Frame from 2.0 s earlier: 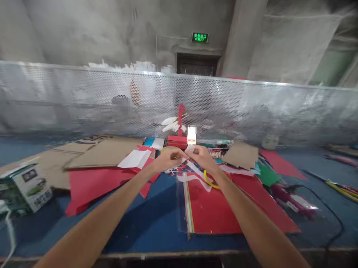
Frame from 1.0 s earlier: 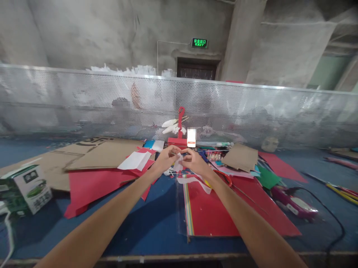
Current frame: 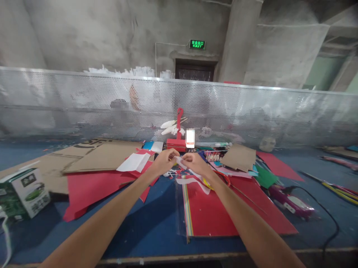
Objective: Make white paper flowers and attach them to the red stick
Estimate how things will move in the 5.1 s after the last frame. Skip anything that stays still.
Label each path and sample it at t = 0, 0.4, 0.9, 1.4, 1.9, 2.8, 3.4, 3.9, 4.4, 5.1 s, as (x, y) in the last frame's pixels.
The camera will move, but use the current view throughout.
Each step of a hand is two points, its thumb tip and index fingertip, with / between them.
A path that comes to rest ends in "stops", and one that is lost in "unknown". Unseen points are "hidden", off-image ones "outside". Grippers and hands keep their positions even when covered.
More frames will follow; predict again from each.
left hand: (176, 158)/(179, 157) (176, 161)/(180, 161) (179, 162)/(176, 165) (181, 161)/(177, 165) (181, 159)/(178, 163) (182, 157)/(179, 161) (182, 157)/(181, 160) (182, 162)/(179, 164) stops
right hand: (180, 162)/(181, 163) (181, 163)/(181, 164) (179, 169)/(177, 160) (180, 160)/(179, 161) (183, 159)/(181, 161) (183, 156)/(183, 156) (186, 151)/(190, 165) (181, 160)/(181, 160) stops

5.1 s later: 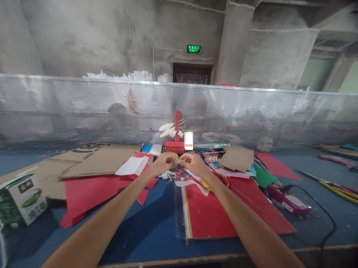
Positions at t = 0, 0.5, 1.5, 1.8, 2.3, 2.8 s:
left hand: (179, 163)/(176, 166) (178, 162)/(176, 164) (176, 166)/(176, 166) (175, 165)/(174, 166) (176, 167)/(175, 167) (165, 169)/(167, 167)
right hand: (179, 160)/(180, 164) (179, 161)/(183, 169) (180, 163)/(180, 169) (180, 162)/(179, 163) (179, 159)/(185, 171) (183, 157)/(186, 168)

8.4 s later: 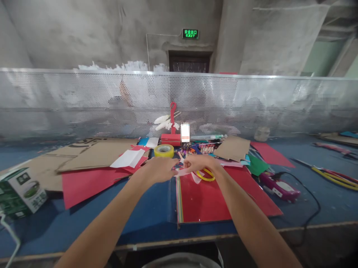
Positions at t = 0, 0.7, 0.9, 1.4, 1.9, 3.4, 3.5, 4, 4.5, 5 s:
white paper strip: (185, 171) (179, 164) (179, 163) (177, 158) (180, 155) (179, 150) (179, 150) (172, 155) stops
right hand: (188, 173)/(186, 172) (180, 164)/(179, 161) (178, 164)/(179, 160) (179, 159)/(174, 160) (176, 157)/(176, 157) (179, 152)/(179, 150) (178, 154)/(178, 150) (176, 153)/(174, 148) (175, 157)/(175, 150) (177, 159)/(174, 152)

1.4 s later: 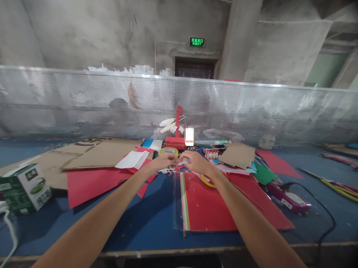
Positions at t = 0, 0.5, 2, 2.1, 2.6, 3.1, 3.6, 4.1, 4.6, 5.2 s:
white paper strip: (183, 161) (185, 159) (185, 153) (185, 153) (178, 158) (179, 159) (179, 160) (180, 161) stops
left hand: (180, 165)/(178, 165) (179, 168)/(178, 167) (183, 160)/(186, 159) (182, 159)/(185, 158) (182, 154)/(178, 152) (180, 155)/(180, 152) (178, 155)/(180, 153) (179, 156)/(180, 155) (176, 158)/(181, 156) (176, 160)/(177, 162)
right hand: (185, 163)/(180, 163) (182, 161)/(182, 160) (185, 155)/(185, 153) (184, 158)/(184, 153) (182, 156)/(180, 150) (181, 160)/(180, 153) (182, 162)/(180, 155) (179, 160)/(181, 158) (181, 161)/(181, 158) (179, 164)/(179, 159)

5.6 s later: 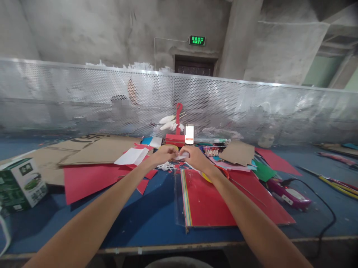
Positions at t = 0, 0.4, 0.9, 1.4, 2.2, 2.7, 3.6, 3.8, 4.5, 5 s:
right hand: (182, 157)/(179, 157) (180, 156)/(179, 155) (180, 158)/(179, 150) (185, 150)/(186, 148) (184, 152)/(184, 148) (184, 151)/(184, 149) (187, 152)/(184, 149) (187, 152)/(184, 149) (185, 153)/(184, 150) (184, 154)/(184, 150)

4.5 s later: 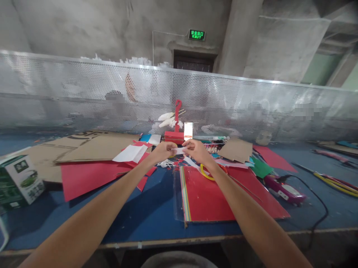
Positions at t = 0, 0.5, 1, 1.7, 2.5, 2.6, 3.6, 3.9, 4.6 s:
right hand: (184, 151)/(183, 147) (183, 151)/(182, 147) (183, 152)/(182, 148) (178, 159)/(178, 148) (179, 153)/(181, 154) (179, 152)/(180, 153) (182, 150)/(181, 154) (181, 150)/(181, 150) (181, 146)/(185, 159)

